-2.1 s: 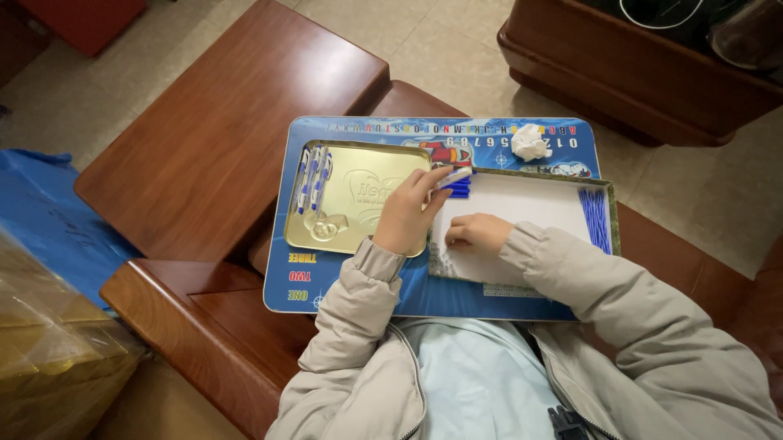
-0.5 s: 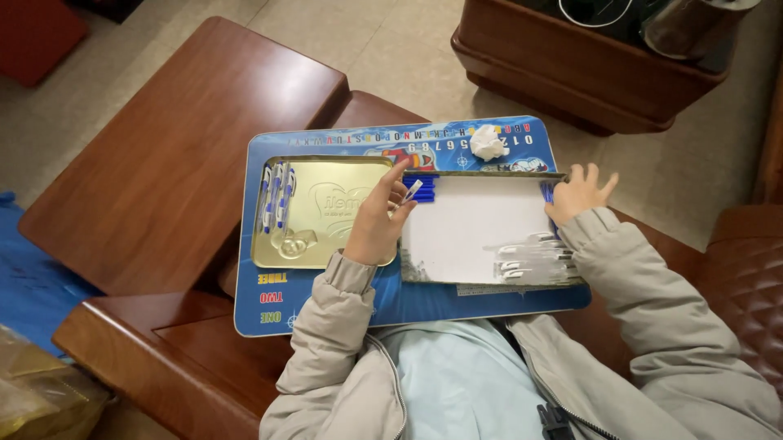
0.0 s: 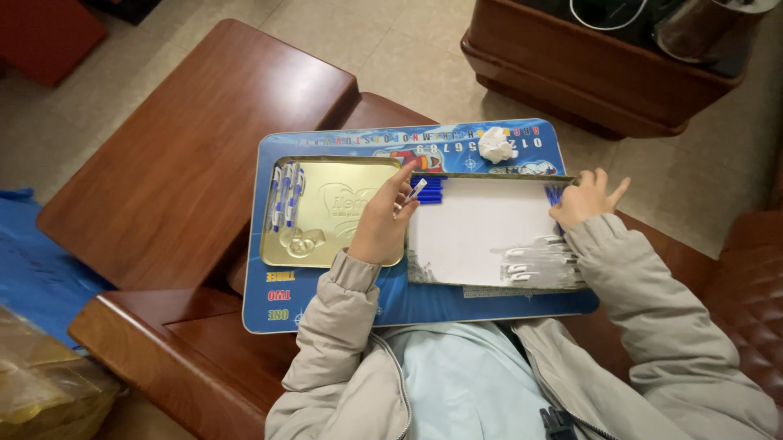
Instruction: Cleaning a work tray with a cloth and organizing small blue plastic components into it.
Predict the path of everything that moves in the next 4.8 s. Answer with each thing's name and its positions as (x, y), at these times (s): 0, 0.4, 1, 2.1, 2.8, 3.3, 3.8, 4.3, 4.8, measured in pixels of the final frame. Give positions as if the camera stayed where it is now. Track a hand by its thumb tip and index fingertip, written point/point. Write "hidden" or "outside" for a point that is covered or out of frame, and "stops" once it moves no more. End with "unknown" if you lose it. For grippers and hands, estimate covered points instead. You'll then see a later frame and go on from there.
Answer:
clear pen barrel with white clip: (414, 192) (421, 213) (432, 222) (423, 214) (418, 217) (425, 220) (426, 222) (427, 221) (361, 213)
thin blue ink refill: hidden (526, 198) (465, 217) hidden hidden hidden hidden hidden hidden
left hand: (416, 206)/(412, 161) (433, 214)/(444, 198) (451, 222)/(448, 216) (441, 214)/(438, 207) (443, 214)/(444, 207) (449, 222)/(450, 212) (452, 219)/(453, 212) (453, 219)/(449, 211) (351, 175)/(354, 174)
right hand: (556, 210)/(566, 202) (510, 206)/(509, 196) (480, 217)/(474, 212) (435, 196)/(435, 188) (462, 212)/(455, 204) (462, 214)/(458, 208) (474, 210)/(471, 199) (464, 244)/(448, 209) (484, 243)/(473, 197)

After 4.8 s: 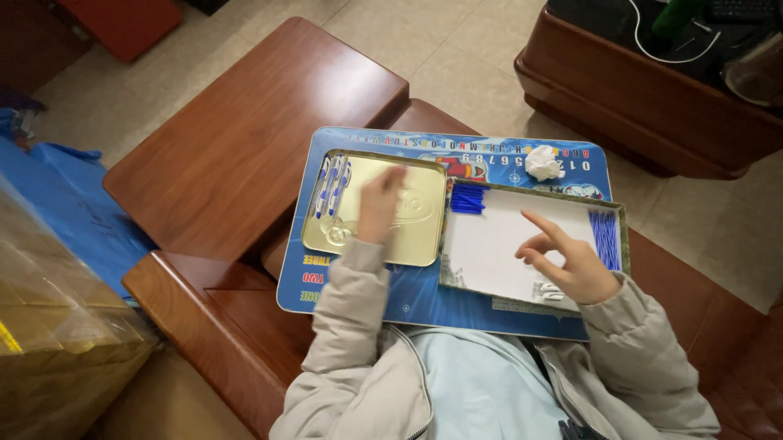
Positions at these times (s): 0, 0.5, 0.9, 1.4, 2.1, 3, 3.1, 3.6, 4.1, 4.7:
clear pen barrel with white clip: (405, 209) (357, 198) (360, 196) (351, 179) (357, 175) (359, 179) (360, 178) (351, 175) (351, 173) (349, 187)
clear pen barrel with white clip: hidden hidden hidden hidden hidden hidden (562, 269) (566, 251) (559, 239) (413, 200)
left hand: (403, 172)/(405, 172) (369, 195)/(361, 187) (352, 206)/(350, 208) (342, 197)/(340, 203) (355, 185)/(354, 196) (357, 191)/(350, 194) (357, 190)/(352, 202) (366, 192)/(349, 189) (366, 189)/(347, 175) (414, 193)/(416, 184)
right hand: (528, 256)/(523, 210) (545, 253)/(535, 221) (547, 250)/(535, 228) (569, 268)/(565, 264) (570, 265)/(565, 263) (570, 264)/(569, 260) (570, 262)/(570, 258) (574, 257)/(574, 252) (567, 249)/(567, 240) (475, 263)/(471, 253)

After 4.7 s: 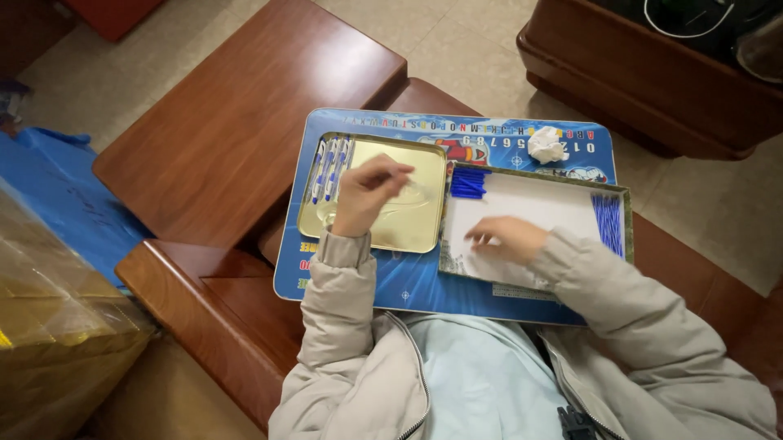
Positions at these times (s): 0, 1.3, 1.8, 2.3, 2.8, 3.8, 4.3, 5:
clear pen barrel with white clip: (410, 185) (444, 180) (475, 187) (469, 166) (449, 157) (496, 212) (495, 213) (473, 182)
thin blue ink refill: hidden hidden hidden hidden (594, 217) (553, 200) (546, 198) (490, 223)
left hand: (410, 178)/(413, 167) (412, 162)/(417, 165) (449, 196)/(453, 173) (457, 193)/(467, 166) (456, 192)/(462, 170) (490, 221)/(519, 198) (470, 221)/(517, 200) (465, 204)/(483, 166)
right hand: (474, 248)/(470, 238) (487, 197)/(487, 190) (517, 173)/(514, 164) (592, 220)/(606, 224) (588, 220)/(598, 221) (569, 204)/(566, 198) (566, 204)/(560, 199) (543, 159)/(530, 148)

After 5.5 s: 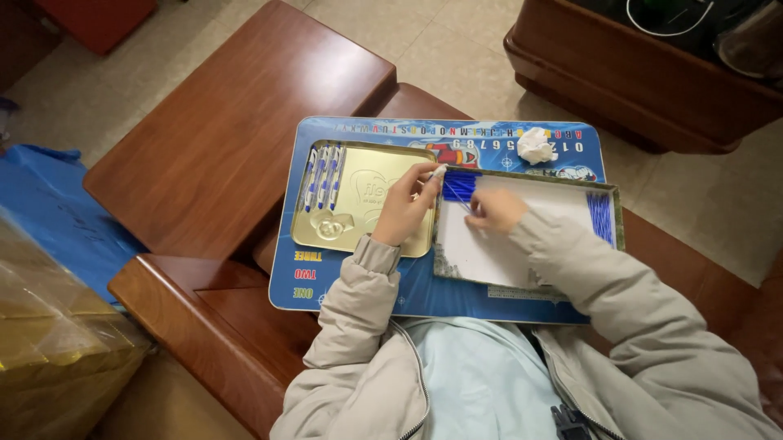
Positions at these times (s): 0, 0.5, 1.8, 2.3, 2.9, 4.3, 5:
clear pen barrel with white clip: (432, 178) (447, 197) (434, 188) (433, 195) (445, 197) (472, 228) (488, 237)
thin blue ink refill: (477, 218) (516, 164) hidden hidden hidden hidden hidden
blue plastic pen plunger: hidden hidden (469, 178) (469, 184) (474, 189) (515, 219) (530, 231)
left hand: (436, 178)/(441, 164) (466, 196)/(468, 183) (453, 184)/(458, 172) (450, 192)/(449, 180) (462, 201)/(463, 187) (500, 225)/(502, 220) (513, 236)/(517, 229)
right hand: (465, 218)/(475, 209) (496, 176)/(496, 170) (472, 188)/(472, 180) (480, 189)/(477, 178) (488, 187)/(485, 178) (527, 220)/(538, 221) (537, 238)/(548, 231)

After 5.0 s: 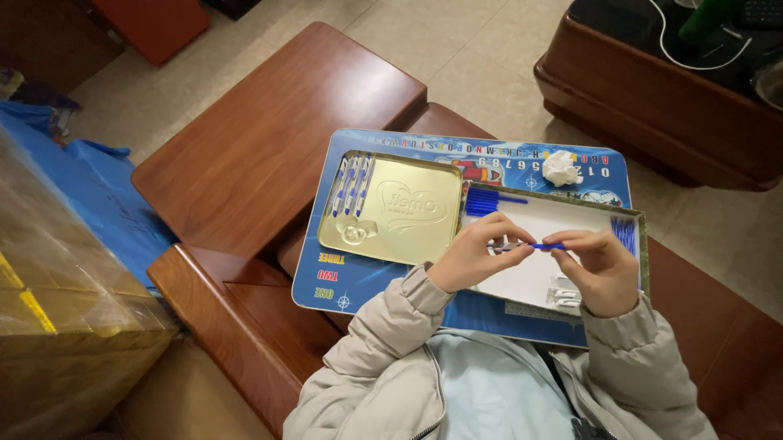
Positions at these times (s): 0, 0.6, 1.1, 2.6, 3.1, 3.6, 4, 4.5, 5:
clear pen barrel with white clip: (507, 246) (503, 245) (380, 173) (381, 170) (372, 187) stops
clear pen barrel with white clip: hidden hidden (574, 280) (576, 278) (549, 242) (452, 182) (461, 184) (468, 192) (477, 226)
left hand: (531, 250)/(536, 244) (528, 249)/(526, 241) (382, 181)/(382, 167) (383, 170)/(383, 169) (500, 238)/(511, 219) (455, 188)/(455, 179) (463, 191)/(463, 181) (472, 200)/(471, 190) (476, 233)/(488, 219)
right hand: (555, 254)/(566, 248) (540, 250)/(532, 240) (568, 243)/(563, 219) (575, 281)/(573, 273) (547, 245)/(543, 239) (477, 284)/(475, 280) (483, 274)/(482, 270) (476, 271)/(472, 266) (509, 242)/(508, 233)

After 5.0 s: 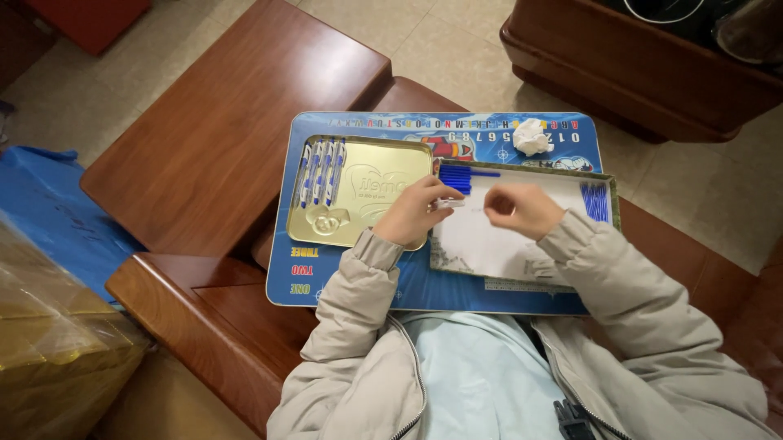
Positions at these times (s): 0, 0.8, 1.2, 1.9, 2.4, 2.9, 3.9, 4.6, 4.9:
clear pen barrel with white clip: (450, 203) (448, 197) (450, 197) (454, 201) (472, 214) (451, 190) (457, 202) (462, 208) (463, 211)
thin blue ink refill: hidden hidden hidden (583, 206) (520, 212) hidden hidden hidden hidden
blue plastic pen plunger: (486, 174) (486, 174) (486, 174) (486, 174) (486, 174) (486, 174) (486, 199) (491, 201) (494, 203)
left hand: (451, 210)/(462, 194) (455, 208)/(463, 188) (457, 207)/(463, 185) (464, 210)/(470, 190) (486, 218)/(489, 213) (470, 192)/(469, 183) (476, 205)/(478, 194) (482, 209)/(482, 198) (486, 213)/(488, 202)
right hand: (485, 216)/(483, 206) (526, 188)/(526, 184) (583, 218)/(598, 220) (568, 209)/(579, 206) (532, 214)/(530, 207) (504, 169)/(503, 165) (499, 198)/(492, 190) (494, 204)/(488, 187) (507, 205)/(506, 197)

